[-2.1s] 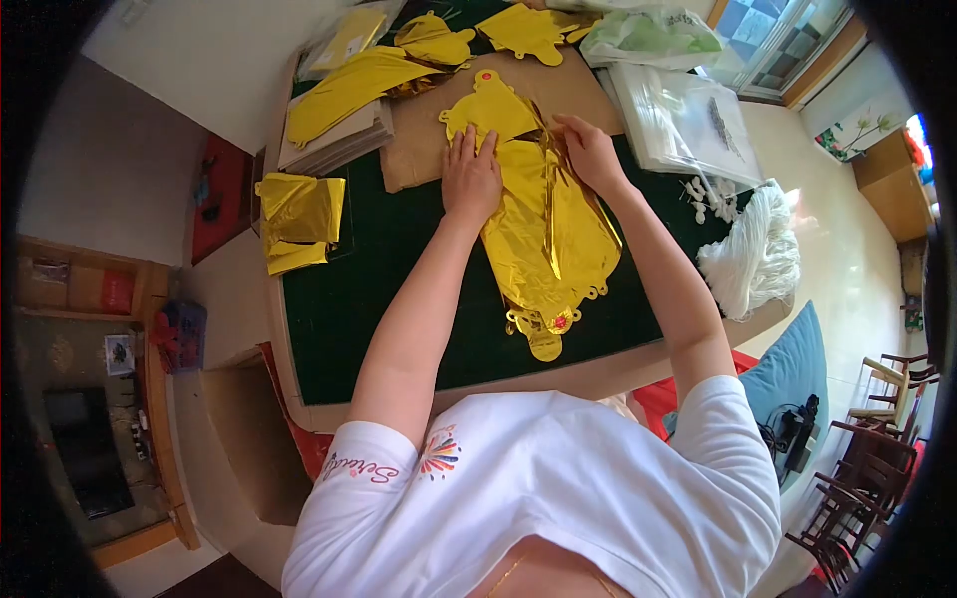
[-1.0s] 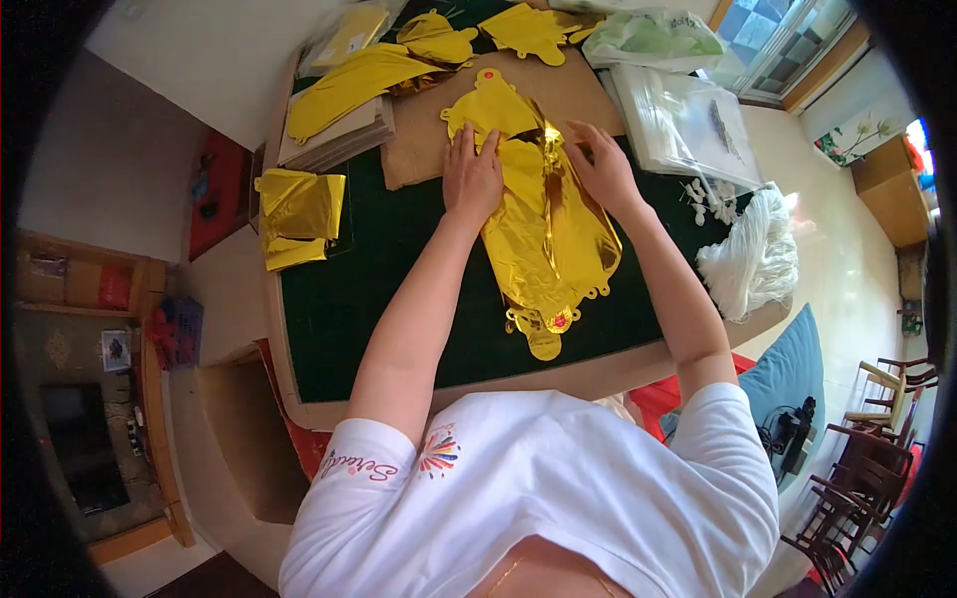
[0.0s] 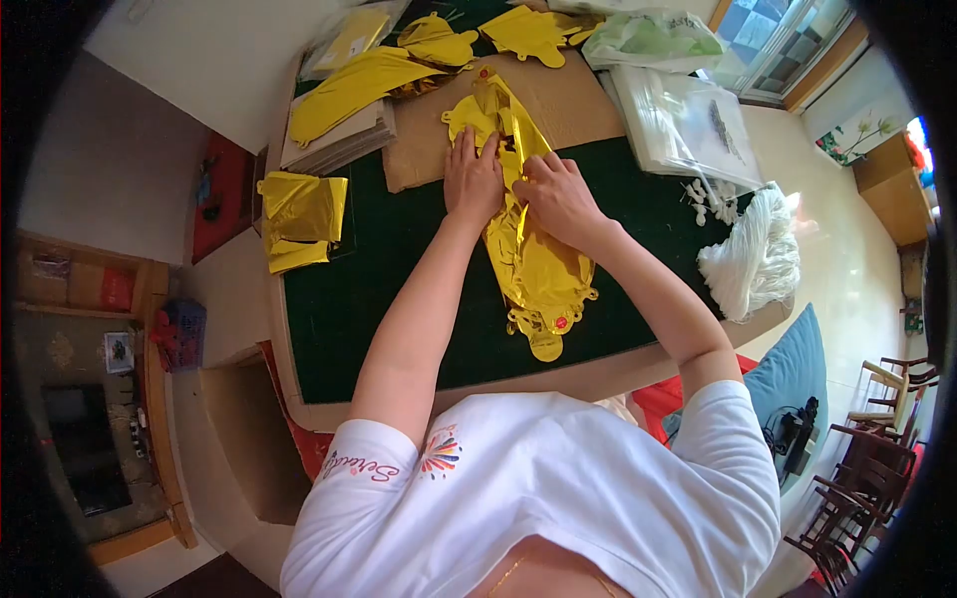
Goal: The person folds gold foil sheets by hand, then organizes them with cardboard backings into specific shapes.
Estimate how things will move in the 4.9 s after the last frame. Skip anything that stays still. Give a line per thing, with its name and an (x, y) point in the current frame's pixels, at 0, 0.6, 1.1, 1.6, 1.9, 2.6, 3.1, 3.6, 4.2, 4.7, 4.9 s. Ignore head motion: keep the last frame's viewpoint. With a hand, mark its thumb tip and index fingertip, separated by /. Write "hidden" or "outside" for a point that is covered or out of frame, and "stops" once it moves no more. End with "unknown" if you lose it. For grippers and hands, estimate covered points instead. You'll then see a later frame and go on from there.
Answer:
right hand: (531, 203)/(525, 196) (533, 200)/(516, 173) (531, 148)/(524, 121) (521, 156)/(516, 127) (521, 144)/(516, 119) (516, 141)/(511, 118) stops

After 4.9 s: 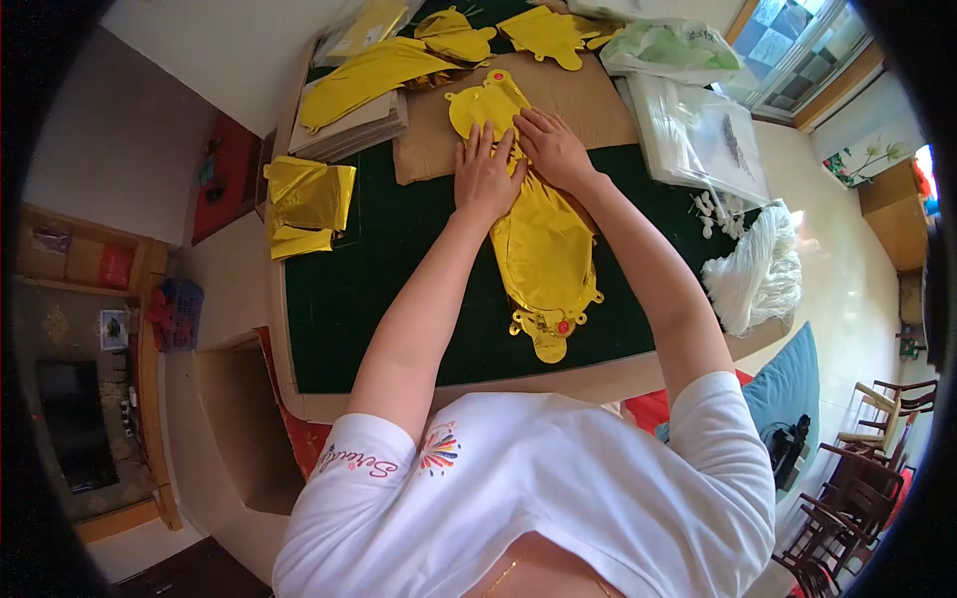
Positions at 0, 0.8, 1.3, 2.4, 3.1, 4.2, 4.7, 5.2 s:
left hand: (525, 159)/(507, 127) (526, 161)/(515, 134) (526, 161)/(515, 134) (526, 162)/(514, 134) (519, 156)/(513, 133) (517, 158)/(511, 132) (494, 160)/(488, 138) (497, 195)/(495, 179)

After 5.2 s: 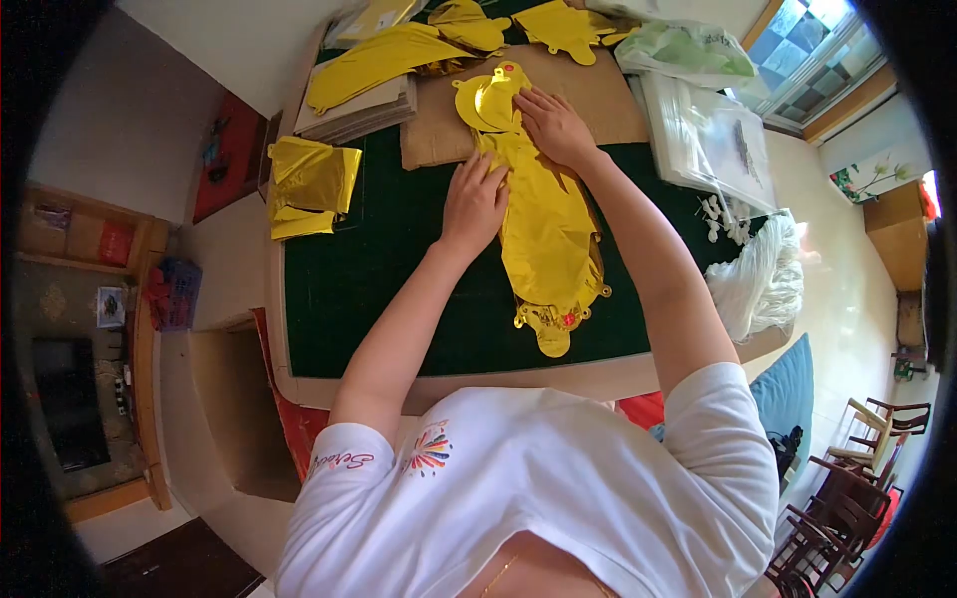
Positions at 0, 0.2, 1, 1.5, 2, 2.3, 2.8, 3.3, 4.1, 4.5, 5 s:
left hand: (504, 185)/(503, 169) (508, 185)/(509, 170) (523, 178)/(503, 179) (524, 183)/(502, 185) (523, 189)/(502, 189) (517, 188)/(499, 190) (512, 185)/(496, 187) (508, 185)/(494, 183) (507, 186)/(494, 182) (511, 175)/(493, 179) (494, 166)/(488, 158)

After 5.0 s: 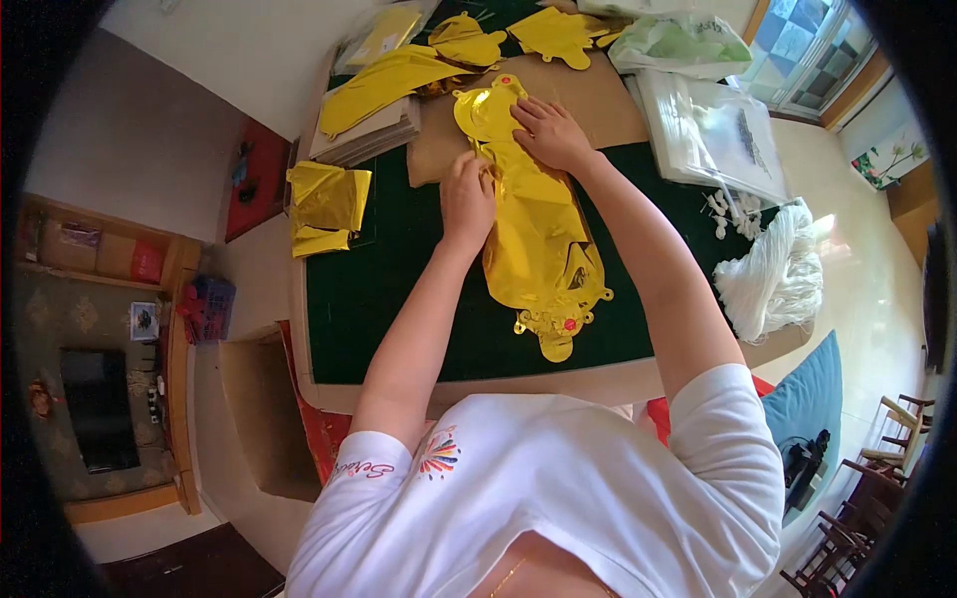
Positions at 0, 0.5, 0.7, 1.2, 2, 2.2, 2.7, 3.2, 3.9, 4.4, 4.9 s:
left hand: (493, 178)/(487, 171) (497, 180)/(496, 159) (493, 170)/(490, 150) (487, 159)/(484, 148) (500, 147)/(499, 136) (497, 148)/(493, 140) (511, 151)/(501, 127) (511, 152)/(506, 129) (525, 154)/(522, 132) stops

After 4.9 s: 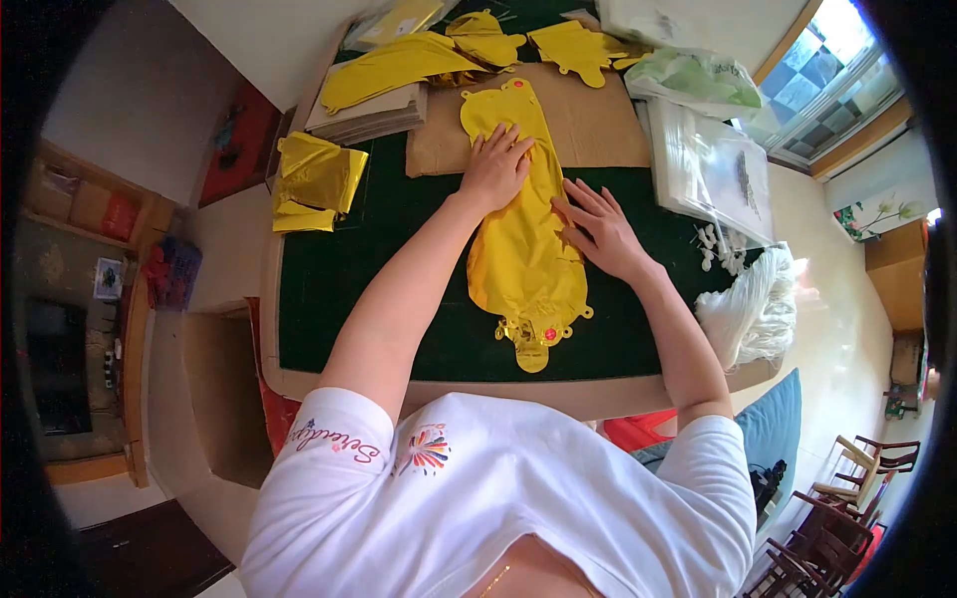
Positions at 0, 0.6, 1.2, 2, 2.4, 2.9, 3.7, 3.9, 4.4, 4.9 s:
right hand: (569, 234)/(558, 199) (578, 212)/(563, 182) (570, 198)/(557, 168) (569, 182)/(557, 160) (568, 179)/(557, 157) (564, 153)/(551, 133) (609, 224)/(569, 197) (618, 249)/(578, 226) (607, 222)/(579, 201) (597, 213)/(582, 193)

